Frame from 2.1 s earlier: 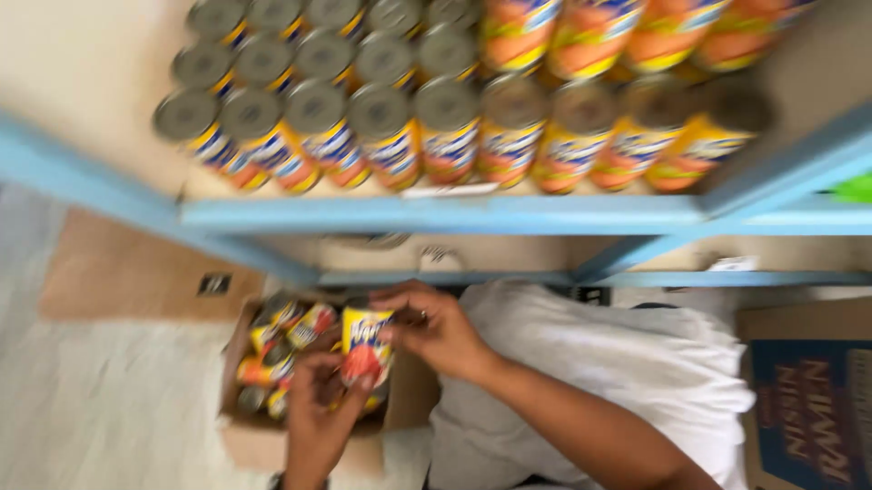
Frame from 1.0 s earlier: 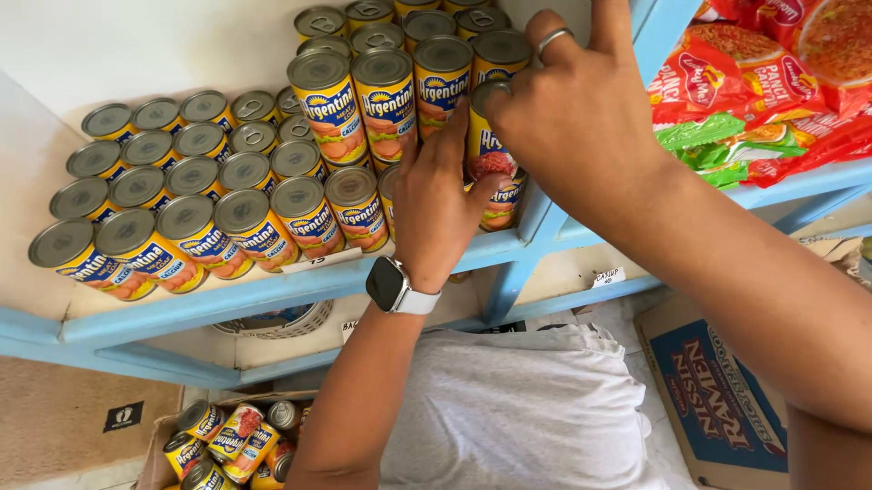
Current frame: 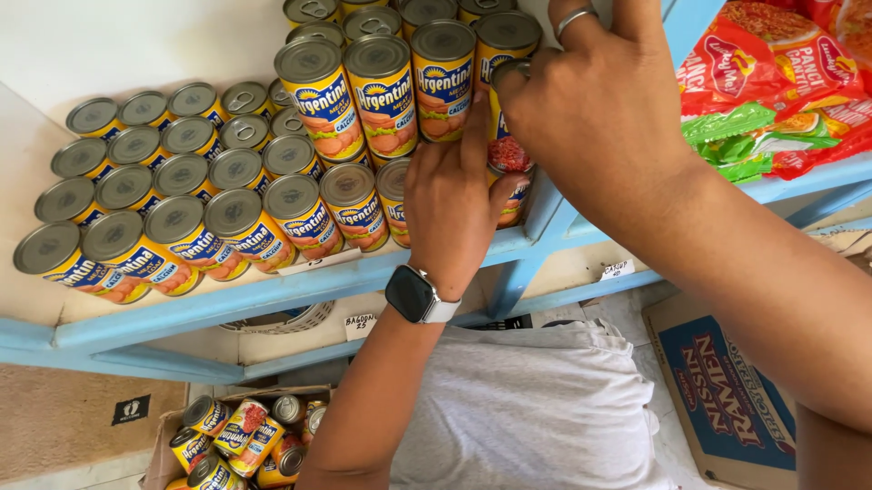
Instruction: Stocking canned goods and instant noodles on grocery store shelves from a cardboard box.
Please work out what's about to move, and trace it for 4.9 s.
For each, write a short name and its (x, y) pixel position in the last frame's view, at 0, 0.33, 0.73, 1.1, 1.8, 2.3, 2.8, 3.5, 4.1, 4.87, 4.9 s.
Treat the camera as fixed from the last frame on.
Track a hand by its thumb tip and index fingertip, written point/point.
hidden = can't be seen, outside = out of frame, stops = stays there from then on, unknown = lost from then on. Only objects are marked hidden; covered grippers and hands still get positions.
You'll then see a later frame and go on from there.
yellow Argentina corned beef can: (241, 426) (241, 426) (241, 426) (241, 426) (263, 420) (287, 435) (323, 327) (498, 112) stops
left hand: (523, 182)/(477, 94) (518, 186)/(476, 94) (341, 301)/(298, 245) (247, 444)/(219, 421) (273, 441)/(237, 420) (285, 451)/(257, 416) (352, 360)/(294, 305) (510, 165)/(468, 101) (505, 173)/(467, 101) (499, 182)/(460, 102) (499, 184)/(458, 102)
right hand: (542, 100)/(555, 96) (533, 113)/(545, 104) (336, 325)/(332, 319) (291, 444)/(286, 441) (336, 439)/(323, 430) (301, 444)/(282, 407) (355, 370)/(330, 309) (521, 113)/(522, 97) (530, 95)/(527, 82) (544, 112)/(525, 88) (540, 112)/(523, 89)

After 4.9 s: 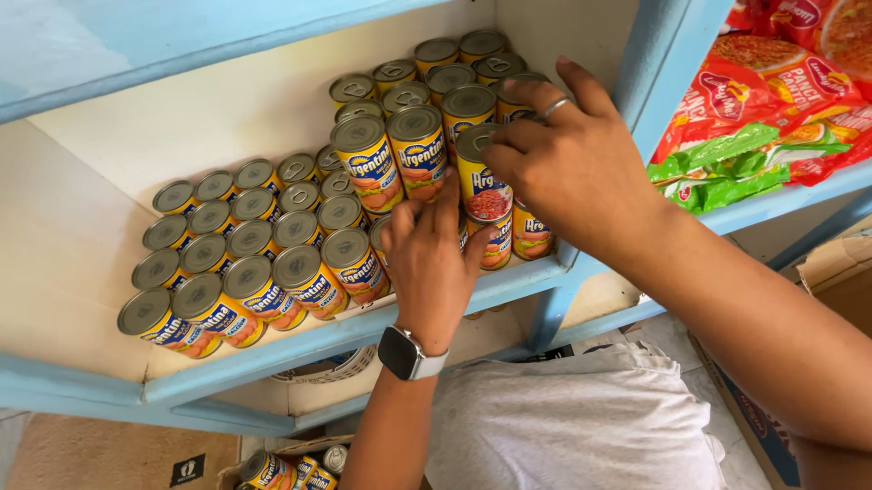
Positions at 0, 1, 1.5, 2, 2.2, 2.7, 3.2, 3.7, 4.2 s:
yellow Argentina corned beef can: (484, 173) (467, 175) (458, 176) stops
yellow Argentina corned beef can: hidden hidden outside (364, 364) (369, 308) (410, 192) stops
left hand: (491, 235)/(447, 171) outside/(327, 471) outside/(304, 478) (367, 428)/(307, 371) (385, 354)/(313, 308) (443, 241)/(373, 196) (433, 244)/(367, 188) (432, 241)/(369, 178) (431, 245)/(368, 181)
right hand: (516, 175)/(499, 158) (360, 479)/(358, 468) outside/(302, 479) (355, 415)/(327, 334) (372, 358)/(340, 288) (425, 194)/(399, 160) (426, 182)/(405, 158) (424, 178)/(407, 157) (432, 188)/(404, 164)

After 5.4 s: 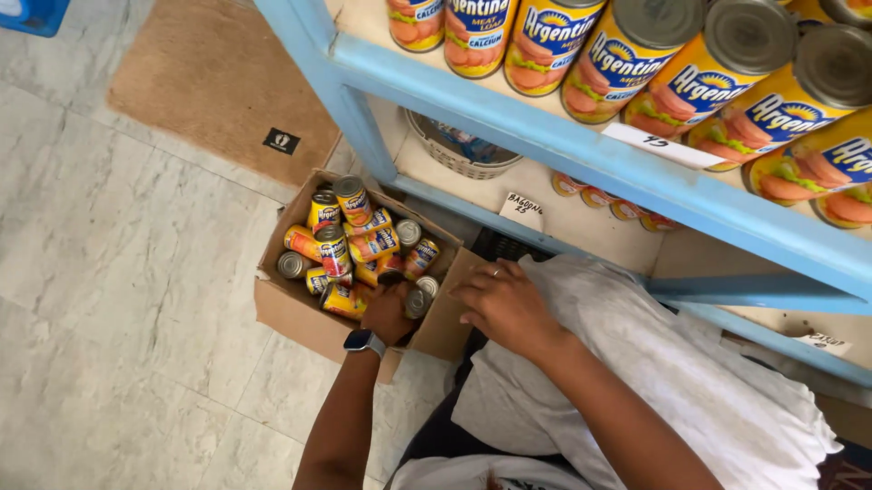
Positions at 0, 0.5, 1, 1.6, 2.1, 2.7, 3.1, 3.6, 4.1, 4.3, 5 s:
yellow Argentina corned beef can: (416, 302) (446, 280) (593, 265) outside outside outside outside outside outside outside outside
left hand: (418, 319)/(413, 288) (451, 309)/(430, 249) (576, 314)/(563, 226) outside outside (843, 135)/outside (844, 146)/outside (858, 158)/outside (845, 178)/outside (836, 174)/outside (845, 177)/outside
right hand: (465, 324)/(454, 299) (450, 292)/(458, 260) (605, 322)/(644, 270) outside outside outside outside outside outside outside outside

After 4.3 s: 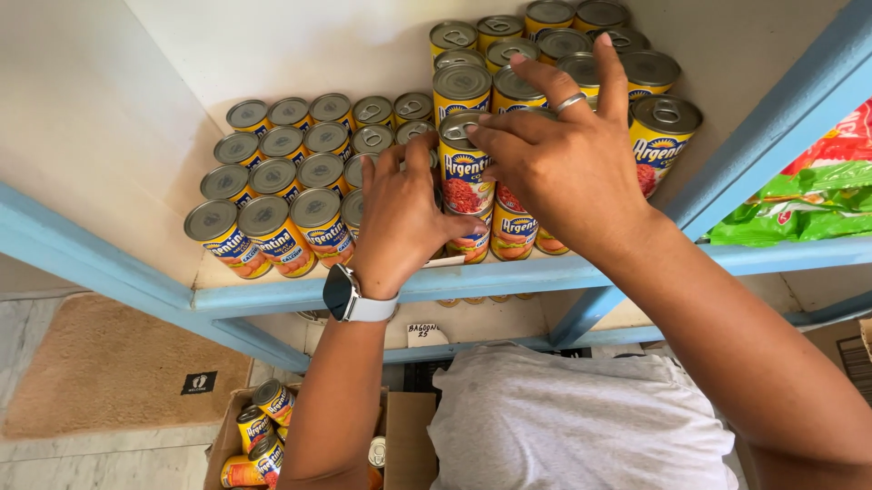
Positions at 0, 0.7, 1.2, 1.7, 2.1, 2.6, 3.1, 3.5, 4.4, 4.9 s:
yellow Argentina corned beef can: (466, 165) (470, 167) (470, 167) (476, 179) stops
yellow Argentina meat loaf can: (301, 423) (301, 423) (301, 423) (301, 423) (301, 423) (322, 419) (341, 459) (336, 200) (409, 128) (411, 127)
left hand: (479, 227)/(434, 140) (479, 228)/(443, 160) (479, 227)/(445, 156) (385, 313)/(349, 249) (301, 451)/(291, 431) (326, 420)/(308, 410) (359, 473)/(323, 423) (356, 251)/(298, 168) (416, 168)/(398, 102) (416, 182)/(408, 123)
right hand: (501, 164)/(484, 137) (545, 179)/(538, 136) (545, 181)/(536, 134) (423, 359)/(397, 335) (369, 484)/(342, 461) (380, 458)/(366, 437) (347, 459)/(323, 435) (349, 233)/(316, 192) (418, 94)/(417, 90) (411, 98)/(405, 90)

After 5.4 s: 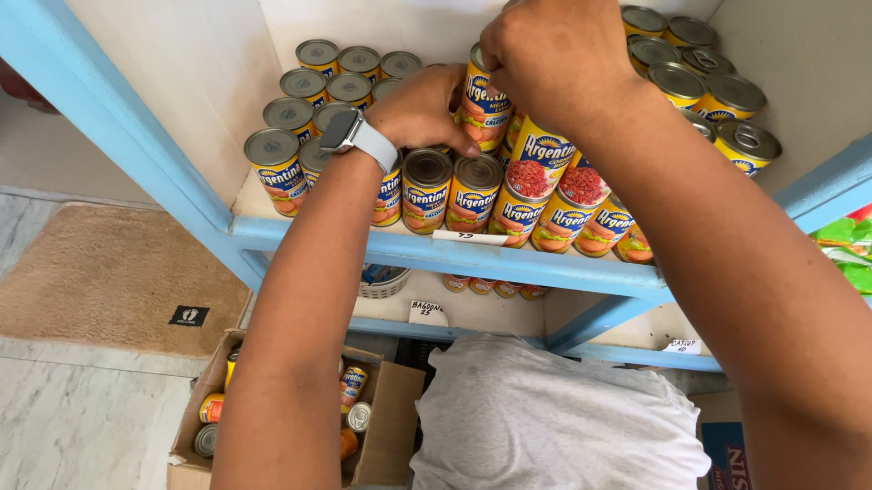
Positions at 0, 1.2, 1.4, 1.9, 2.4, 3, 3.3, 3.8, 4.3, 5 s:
yellow Argentina meat loaf can: (485, 99) (489, 98) (489, 98) (490, 101) (493, 96) (506, 76) (514, 65) (527, 46) stops
yellow Argentina corned beef can: hidden hidden hidden hidden hidden hidden (276, 384) (283, 379) (356, 384) (494, 127)
left hand: (475, 155)/(486, 100) (468, 155)/(484, 115) (468, 155)/(482, 111) (455, 125)/(472, 100) (452, 112)/(467, 89) (310, 370)/(309, 345) (299, 401)/(257, 386) (301, 384)/(267, 369) (375, 406)/(351, 362) (494, 163)/(485, 82)
right hand: (496, 80)/(497, 62) (511, 74)/(502, 66) (512, 75)/(503, 68) (519, 75)/(508, 70) (523, 73)/(510, 68) (373, 412)/(355, 392) (381, 442)/(372, 425) (391, 437)/(381, 420) (390, 395)/(372, 368) (531, 123)/(532, 105)

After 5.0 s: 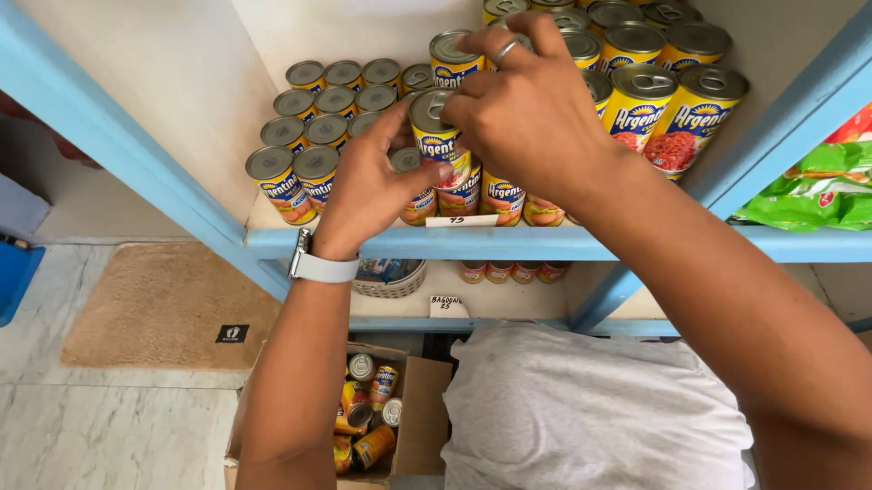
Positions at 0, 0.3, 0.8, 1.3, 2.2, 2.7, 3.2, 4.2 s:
left hand: (447, 172)/(426, 99) (453, 187)/(428, 108) (452, 188)/(427, 113) (461, 188)/(425, 118) (464, 188)/(423, 123) (464, 186)/(420, 121) (379, 294)/(349, 255) (330, 381)/(302, 367)
right hand: (470, 131)/(467, 115) (482, 118)/(488, 116) (493, 108)/(494, 109) (498, 111)/(495, 109) (503, 124)/(495, 110) (519, 135)/(486, 86) (413, 348)/(391, 313) (396, 424)/(382, 406)

